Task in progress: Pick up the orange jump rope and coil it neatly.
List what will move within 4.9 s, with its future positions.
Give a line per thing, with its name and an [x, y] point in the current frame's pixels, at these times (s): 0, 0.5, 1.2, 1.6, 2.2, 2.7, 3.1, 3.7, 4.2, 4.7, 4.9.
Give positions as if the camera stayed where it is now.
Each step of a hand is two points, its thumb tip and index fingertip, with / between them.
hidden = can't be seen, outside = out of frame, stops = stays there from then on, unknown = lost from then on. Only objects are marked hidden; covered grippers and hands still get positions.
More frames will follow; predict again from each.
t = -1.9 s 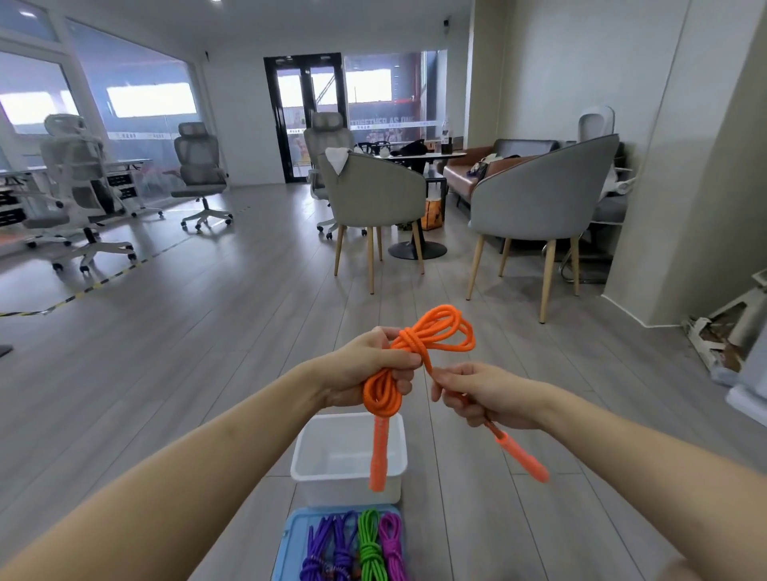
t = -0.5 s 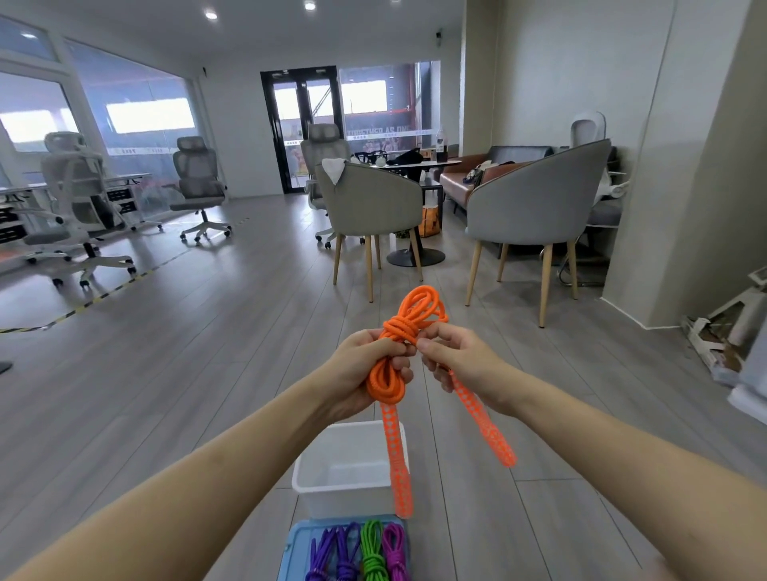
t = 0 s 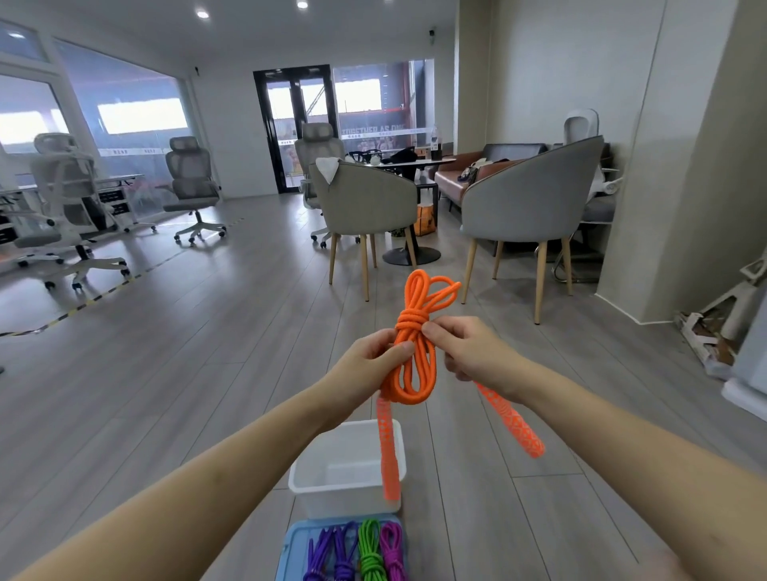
orange jump rope: [411, 335] [409, 343] [414, 345] [418, 343] [410, 345] [418, 335] [422, 329] [425, 328] [401, 339] [397, 338] [394, 339]
left hand: [413, 343]/[420, 348] [412, 365]/[418, 368] [412, 366]/[415, 368] [421, 364]/[419, 364] [410, 341]/[424, 345] [417, 323]/[428, 337] [423, 313]/[427, 340] [423, 316]/[433, 336] [397, 317]/[404, 344] [389, 315]/[393, 344] [381, 314]/[387, 345]
right hand: [423, 323]/[418, 342] [417, 332]/[413, 346] [418, 341]/[414, 350] [422, 342]/[415, 352] [412, 342]/[408, 348] [418, 323]/[406, 327] [420, 309]/[408, 327] [425, 339]/[426, 337] [443, 333]/[451, 336] [446, 331]/[443, 324] [493, 338]/[492, 326]

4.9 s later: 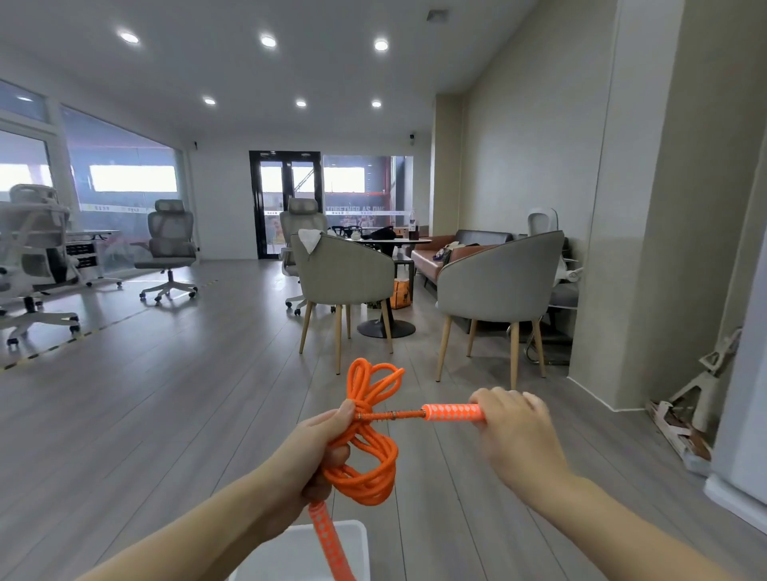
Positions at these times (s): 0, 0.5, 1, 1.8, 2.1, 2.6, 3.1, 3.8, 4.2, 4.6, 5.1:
orange jump rope: [366, 428] [383, 418] [364, 398] [364, 384] [367, 382] [360, 385] [381, 392] [406, 518] [362, 448] [342, 411] [339, 378]
left hand: [354, 399]/[358, 435] [366, 397]/[387, 415] [360, 383]/[374, 395] [383, 380]/[389, 396] [387, 375]/[390, 398] [380, 381]/[375, 400] [395, 390]/[393, 414] [411, 546]/[386, 544] [379, 452]/[363, 466] [357, 412]/[341, 431] [349, 374]/[352, 396]
right hand: [475, 428]/[473, 415] [402, 430]/[394, 431] [378, 411]/[364, 417] [390, 437]/[379, 422] [393, 435]/[383, 416] [383, 437]/[378, 416] [429, 401]/[406, 396] [397, 414]/[396, 426] [407, 379]/[407, 381] [446, 376]/[447, 391] [402, 427]/[405, 419]

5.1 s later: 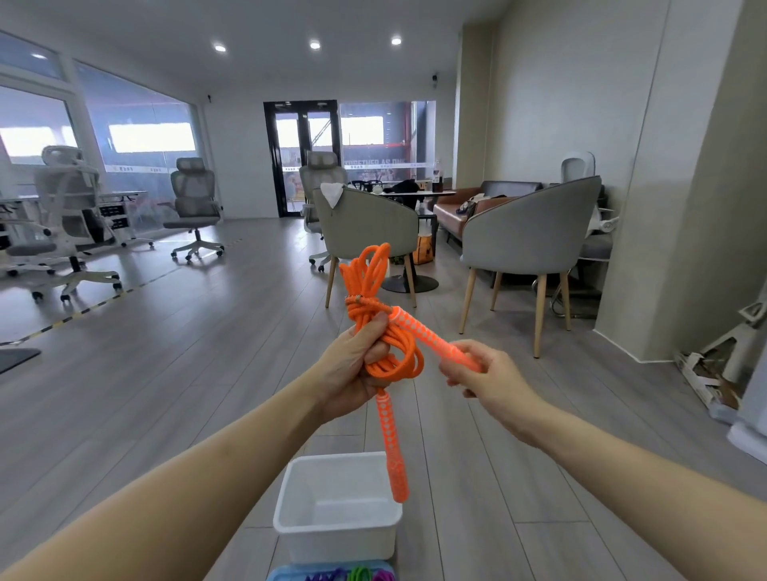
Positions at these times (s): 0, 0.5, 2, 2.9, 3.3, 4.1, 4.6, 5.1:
orange jump rope: [376, 319] [405, 333] [405, 328] [394, 315] [388, 310] [410, 333] [429, 367] [425, 360]
left hand: [386, 314]/[390, 334] [423, 336]/[417, 358] [442, 336]/[428, 347] [415, 305]/[411, 322] [405, 293]/[408, 317] [428, 330]/[430, 353] [449, 368]/[441, 384] [447, 353]/[441, 380]
right hand: [436, 364]/[438, 357] [422, 366]/[413, 365] [427, 371]/[416, 369] [410, 360]/[402, 361] [409, 348]/[406, 349] [451, 350]/[443, 311] [455, 319]/[451, 305] [449, 340]/[443, 336]

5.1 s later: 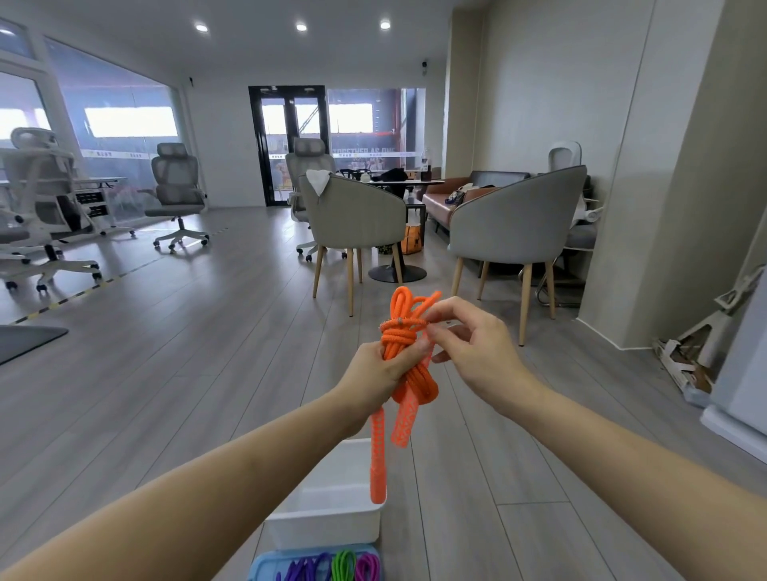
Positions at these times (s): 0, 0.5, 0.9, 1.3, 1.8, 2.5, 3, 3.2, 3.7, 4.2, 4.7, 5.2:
orange jump rope: [405, 345] [376, 321] [369, 320] [378, 330] [374, 318] [415, 358] [426, 356] [431, 359] [440, 354] [439, 374] [436, 366] [448, 359]
left hand: [427, 338]/[422, 365] [393, 307]/[388, 335] [379, 304]/[378, 317] [418, 338]/[412, 338] [391, 313]/[395, 320] [432, 374]/[428, 349] [447, 357]/[447, 343] [451, 351]/[452, 341] [456, 329]/[462, 359] [462, 358]/[460, 375] [458, 411]/[427, 374] [410, 451]/[409, 400]
right hand: [429, 325]/[423, 321] [401, 373]/[419, 340] [399, 417]/[401, 409] [407, 410]/[401, 376] [402, 434]/[388, 396] [409, 323]/[417, 317] [426, 314]/[415, 320] [435, 326]/[431, 328] [449, 292]/[445, 318] [431, 312]/[447, 335] [456, 291]/[456, 324] [487, 297]/[476, 312]

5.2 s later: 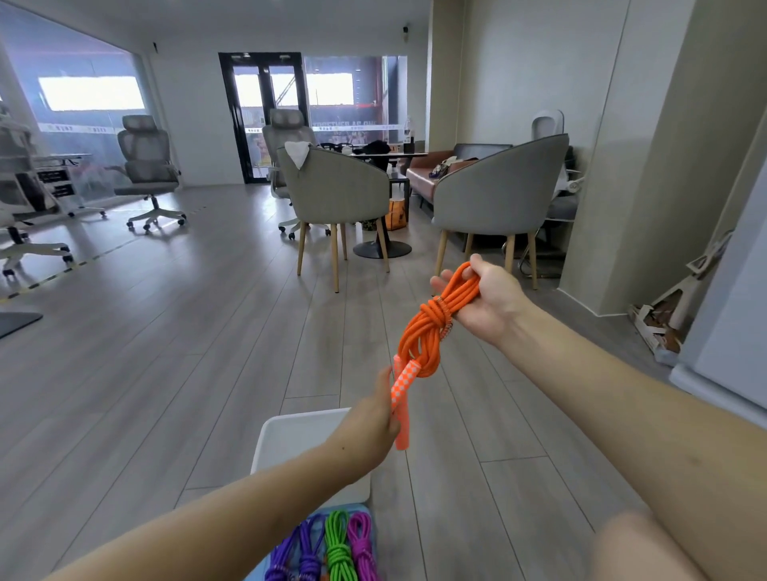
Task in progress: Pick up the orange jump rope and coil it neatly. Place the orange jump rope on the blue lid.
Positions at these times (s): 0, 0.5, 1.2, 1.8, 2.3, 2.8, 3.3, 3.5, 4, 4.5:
orange jump rope: [431, 321] [428, 316] [412, 337] [393, 337] [394, 326] [407, 315] [399, 469] [412, 537] [387, 565] [384, 559]
left hand: [396, 410]/[394, 363] [383, 437]/[391, 389] [396, 426]/[399, 415] [401, 420]/[399, 393] [395, 424]/[400, 408] [397, 414]/[398, 404] [419, 566]/[413, 547] outside [326, 573]/[334, 560] [323, 568]/[337, 559]
right hand: [469, 260]/[458, 274] [460, 247]/[456, 264] [424, 261]/[411, 281] [364, 375]/[374, 335] [373, 348]/[376, 326] [372, 305]/[397, 315] [381, 448]/[388, 466] [388, 513]/[402, 532] [388, 534]/[386, 549] [345, 548]/[359, 550]

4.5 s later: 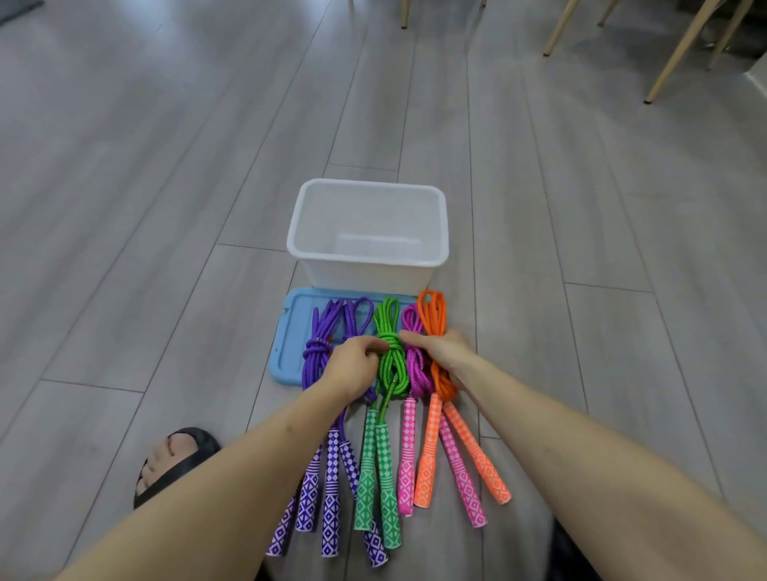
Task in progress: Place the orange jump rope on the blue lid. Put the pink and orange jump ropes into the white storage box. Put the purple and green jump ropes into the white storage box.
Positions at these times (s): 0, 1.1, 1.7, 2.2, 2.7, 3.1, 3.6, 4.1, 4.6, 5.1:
orange jump rope: [439, 357] [476, 103] [438, 132] [432, 149] [418, 198] [359, 222] [358, 233] [354, 232] [372, 232] [372, 232]
pink jump rope: [415, 353] [445, 37] [431, 90] [421, 113] [398, 185] [351, 234] [352, 245] [356, 247] stops
left hand: [369, 350]/[385, 344] [449, 232]/[410, 178] [398, 199]/[399, 185] [377, 198]/[377, 185] [353, 243]/[366, 220] [314, 219]/[301, 190] [325, 212]/[316, 188] [318, 239]/[306, 188] [299, 256]/[302, 238] [327, 354]/[333, 349]
right hand: [397, 339]/[410, 342] [432, 21]/[438, 30] [444, 75]/[448, 87] [432, 100]/[434, 108] [389, 190]/[400, 187] [366, 231]/[362, 225] [381, 242]/[381, 225] [373, 245]/[365, 229] [412, 258]/[401, 254] [353, 332]/[393, 329]

